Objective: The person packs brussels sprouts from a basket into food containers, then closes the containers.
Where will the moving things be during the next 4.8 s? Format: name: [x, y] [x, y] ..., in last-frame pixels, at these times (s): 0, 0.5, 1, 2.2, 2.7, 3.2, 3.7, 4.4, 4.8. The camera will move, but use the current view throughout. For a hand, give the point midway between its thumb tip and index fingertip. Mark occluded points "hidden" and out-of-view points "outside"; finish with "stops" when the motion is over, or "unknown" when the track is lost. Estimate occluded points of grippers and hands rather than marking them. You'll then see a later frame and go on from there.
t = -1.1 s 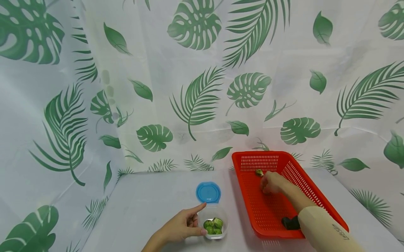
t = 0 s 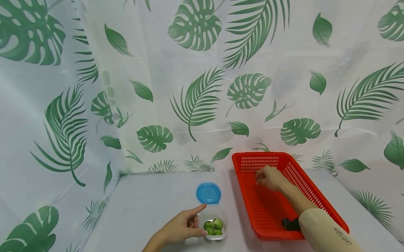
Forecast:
pale green brussels sprout: hidden [257, 173] [253, 167] [244, 159] [241, 159] [238, 161] [232, 167] [228, 177] [228, 182]
right hand: [262, 181] [260, 173] [257, 166] [247, 160] [244, 161] [242, 162] [237, 168] [233, 179] [232, 182]

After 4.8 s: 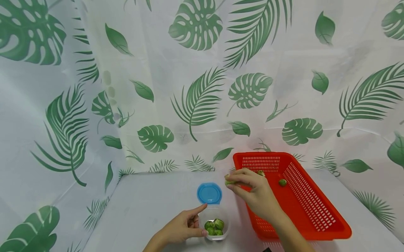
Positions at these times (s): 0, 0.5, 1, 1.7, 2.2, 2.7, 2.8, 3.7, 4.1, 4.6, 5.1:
pale green brussels sprout: [229, 183] [227, 188] [223, 193] [219, 200] [217, 211] [217, 221] [217, 224] hidden hidden hidden hidden
right hand: [233, 183] [232, 188] [228, 194] [223, 202] [220, 213] [220, 222] [221, 223] [220, 231] [221, 230] stops

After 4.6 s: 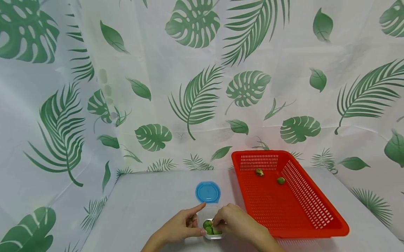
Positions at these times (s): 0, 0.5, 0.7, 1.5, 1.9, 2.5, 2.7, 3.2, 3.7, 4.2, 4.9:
right hand: [220, 227] [221, 227] [221, 227] [222, 224] [222, 223] [222, 215] [221, 211] [221, 205] [226, 201] [230, 195] [240, 178]

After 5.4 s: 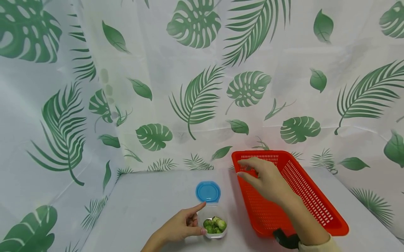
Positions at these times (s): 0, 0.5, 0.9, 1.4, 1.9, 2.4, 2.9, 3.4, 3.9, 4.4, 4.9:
right hand: [244, 169] [248, 164] [252, 160] [254, 158] [257, 159] [257, 157] [260, 162] [261, 163] [263, 166] [263, 170] [263, 173]

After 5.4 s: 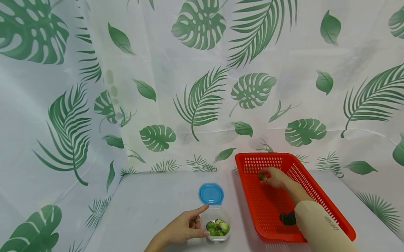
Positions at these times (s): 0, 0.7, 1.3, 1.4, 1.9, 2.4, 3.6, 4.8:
darker green brussels sprout: [262, 177] [261, 181] [260, 182] [260, 183] [260, 183] [261, 183] [258, 177] [252, 167]
right hand: [265, 178] [266, 180] [265, 181] [265, 181] [264, 183] [265, 183] [260, 176] [255, 164]

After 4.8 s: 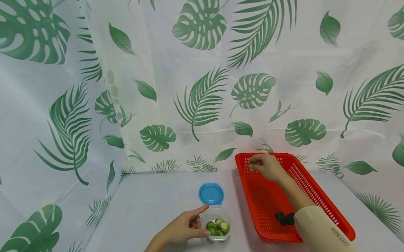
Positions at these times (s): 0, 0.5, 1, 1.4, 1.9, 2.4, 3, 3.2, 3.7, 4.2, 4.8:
darker green brussels sprout: [252, 167] [249, 164] [246, 164] [243, 166] [241, 170] [238, 173] [231, 186] [229, 190] [227, 196] [223, 200] [216, 210]
right hand: [255, 164] [253, 162] [250, 162] [246, 165] [245, 168] [241, 175] [235, 187] [233, 192] [231, 198] [227, 204] [220, 212]

